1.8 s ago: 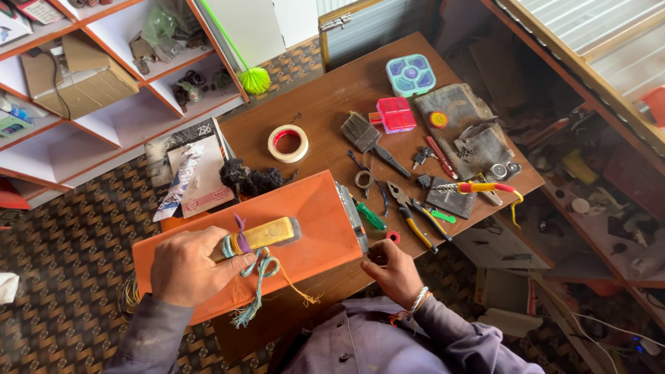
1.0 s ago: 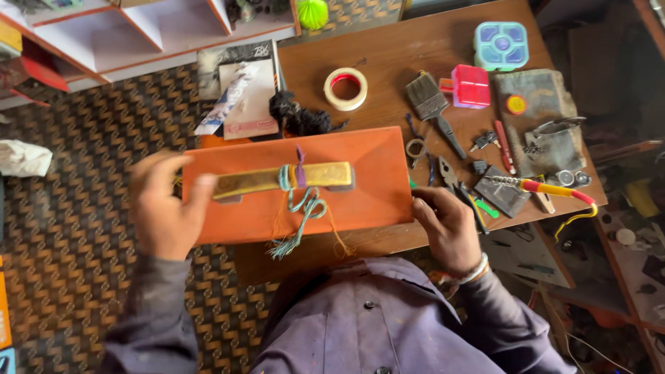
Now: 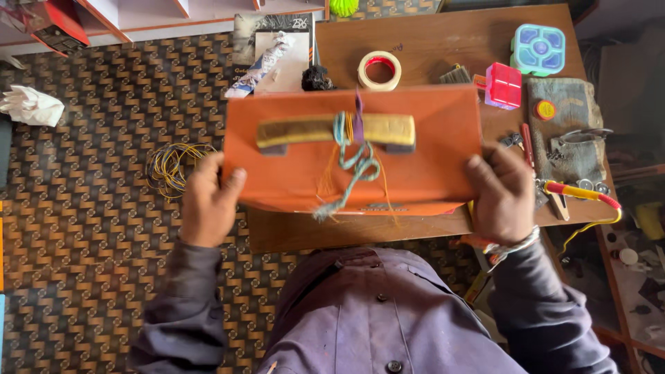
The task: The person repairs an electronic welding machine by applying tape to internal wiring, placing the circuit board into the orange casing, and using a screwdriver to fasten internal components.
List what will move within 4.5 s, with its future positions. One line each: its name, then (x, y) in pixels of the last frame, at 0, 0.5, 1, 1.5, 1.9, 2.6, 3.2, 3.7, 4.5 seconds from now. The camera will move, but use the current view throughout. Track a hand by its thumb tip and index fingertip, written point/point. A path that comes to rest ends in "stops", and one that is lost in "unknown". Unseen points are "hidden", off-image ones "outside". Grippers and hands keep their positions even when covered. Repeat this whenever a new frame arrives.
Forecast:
orange welder casing with handle: (351, 149) (343, 160) (345, 164) (329, 164) (333, 153) outside outside (411, 75) (367, 142)
grey welder chassis with circuit board: hidden hidden hidden hidden hidden (322, 192) (315, 207) (293, 207) (242, 178)
left hand: (240, 166)/(237, 155) (231, 169)/(224, 164) (230, 178)/(234, 182) (210, 188)/(231, 194) (174, 212)/(198, 191) (198, 202)/(223, 181) (229, 220)/(209, 195) (247, 222)/(192, 177) (247, 230)/(226, 177)
right hand: (472, 159)/(462, 149) (441, 181)/(438, 170) (449, 183)/(447, 178) (386, 154)/(385, 122) (329, 146)/(344, 115) outside outside outside (492, 105)/(442, 123)

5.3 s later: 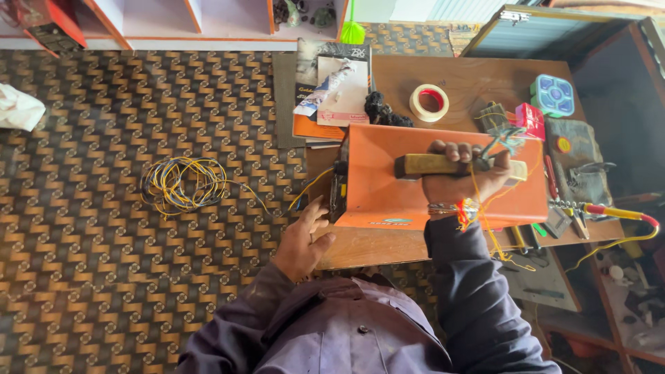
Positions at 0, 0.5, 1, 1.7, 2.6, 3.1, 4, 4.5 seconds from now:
orange welder casing with handle: (442, 179) (411, 170) (404, 168) (366, 175) (369, 190) (365, 193) (350, 198) (350, 197)
grey welder chassis with circuit board: (339, 192) hidden hidden (524, 163) (486, 187) hidden hidden hidden
left hand: (332, 237)/(320, 197) (332, 199)/(323, 172) (327, 174)/(318, 153) (309, 176)/(307, 161) (318, 243)/(307, 212) (309, 246)/(308, 238) stops
right hand: (514, 150)/(477, 157) (468, 146)/(444, 145) (508, 227)/(518, 214) (504, 231)/(515, 190) (467, 232)/(492, 187) (459, 231)/(476, 183) (467, 158)/(449, 163) (474, 154)/(452, 157)

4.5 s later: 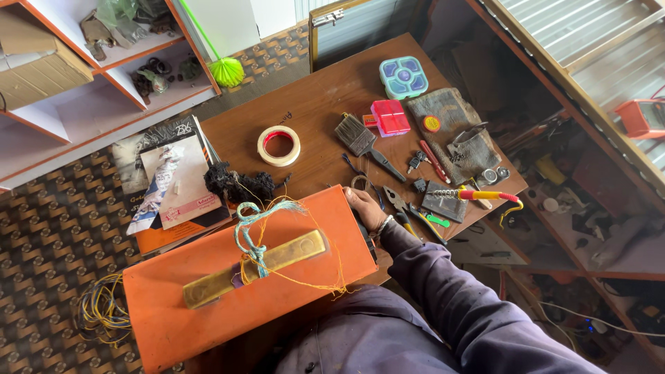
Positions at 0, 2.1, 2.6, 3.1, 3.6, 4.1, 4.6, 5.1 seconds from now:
orange welder casing with handle: (249, 276) (63, 140) (143, 150) (163, 172) (159, 178) stops
grey welder chassis with circuit board: hidden (272, 281) (250, 279) (250, 279) (267, 277) (283, 307) (274, 287) (270, 273)
left hand: (232, 344)/(228, 332) outside (130, 120)/(90, 118) (123, 192)/(82, 180) (180, 280)/(172, 272) (192, 349)/(187, 340) (177, 297)/(168, 279) (236, 352)/(231, 348)
right hand: (346, 190)/(333, 195) (398, 260)/(395, 252) (394, 270)/(393, 262) (392, 245)/(387, 236) (362, 259)/(360, 225) (381, 329)/(387, 292) (367, 263)/(363, 245) (355, 273)/(365, 238)

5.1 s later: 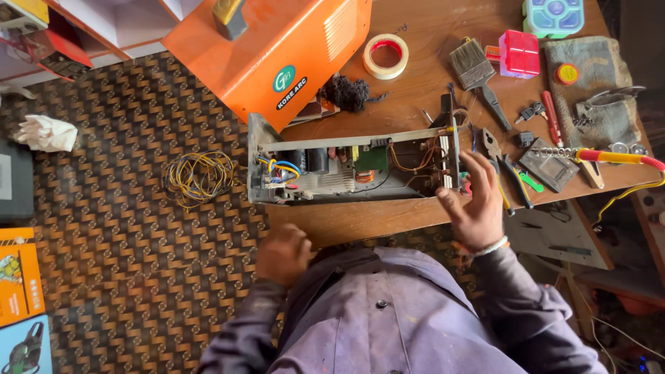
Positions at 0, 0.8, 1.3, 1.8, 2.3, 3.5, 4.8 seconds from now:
grey welder chassis with circuit board: (353, 164) (353, 160) (364, 164) (354, 157) (346, 153) (322, 175) (366, 164)
left hand: (299, 233)/(295, 229) (302, 228)/(304, 225) (328, 240)/(327, 235) (317, 220)/(323, 209) (308, 223)/(310, 210) (304, 245)/(294, 228) (306, 215)/(319, 207)
right hand: (441, 186)/(463, 153) (448, 139)/(457, 110) (448, 111)/(450, 88) (411, 88)/(412, 85) (405, 106)/(416, 76) (581, 114)/(582, 114) (599, 223)/(600, 218)

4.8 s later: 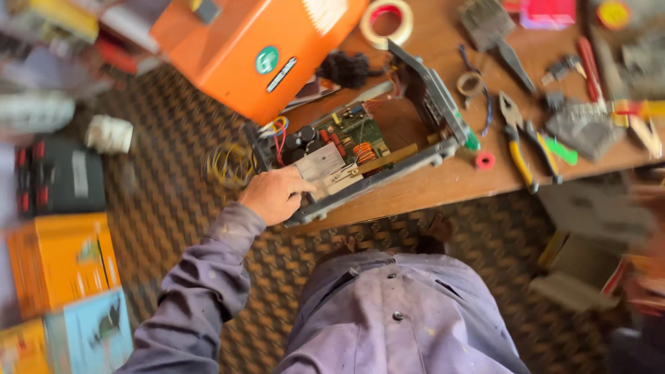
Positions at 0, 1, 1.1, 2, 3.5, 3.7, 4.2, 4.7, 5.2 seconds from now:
grey welder chassis with circuit board: (353, 145) (357, 147) (354, 148) (357, 140) (353, 134) (354, 135) (356, 132) stops
left hand: (298, 201)/(312, 192) (320, 184)/(331, 182) (318, 183)/(326, 183) (315, 183)/(326, 184) (316, 186)/(326, 187) (315, 185)/(326, 187) (316, 185)/(326, 186) (315, 186)/(327, 188) (311, 188)/(323, 190)
right hand: (631, 205)/(634, 198) (334, 205)/(337, 203) (330, 203)/(333, 199) (329, 201)/(331, 197) (327, 201)/(330, 198) (327, 202)/(330, 198) (329, 199)/(329, 204) (326, 202)/(329, 204) (324, 195)/(329, 203)

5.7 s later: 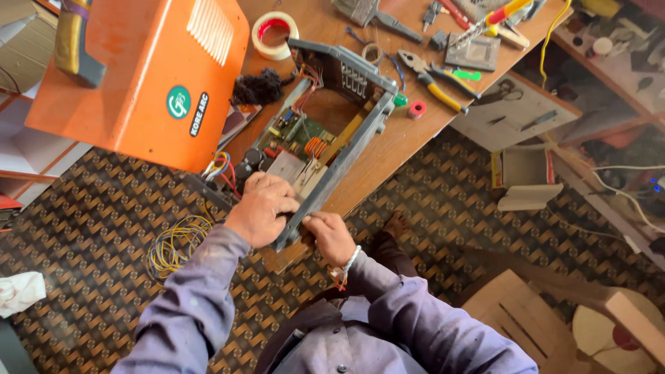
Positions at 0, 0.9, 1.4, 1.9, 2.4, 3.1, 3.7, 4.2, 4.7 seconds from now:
grey welder chassis with circuit board: (301, 143) (293, 161) (307, 141) (296, 146) (298, 146) (297, 145) (300, 144) (299, 149) (296, 152)
green-handled screwdriver: (400, 100) (387, 88) (377, 218) (346, 249) (342, 253) (343, 253) (351, 248) (352, 252) (351, 257)
left hand: (284, 217)/(296, 213) (296, 242)/(289, 222) (304, 236)/(302, 203) (299, 232)/(293, 204) (299, 232)/(293, 204) (299, 231)/(293, 202) (302, 231)/(297, 204) (304, 237)/(300, 209) (303, 240)/(299, 214)
right hand: (305, 218)/(300, 231) (410, 102)/(405, 96) (397, 228)/(392, 214) (358, 269)/(359, 255) (352, 273)/(354, 258) (353, 272)/(356, 257) (362, 251)/(356, 261) (364, 259)/(354, 260) (356, 270)/(363, 260)

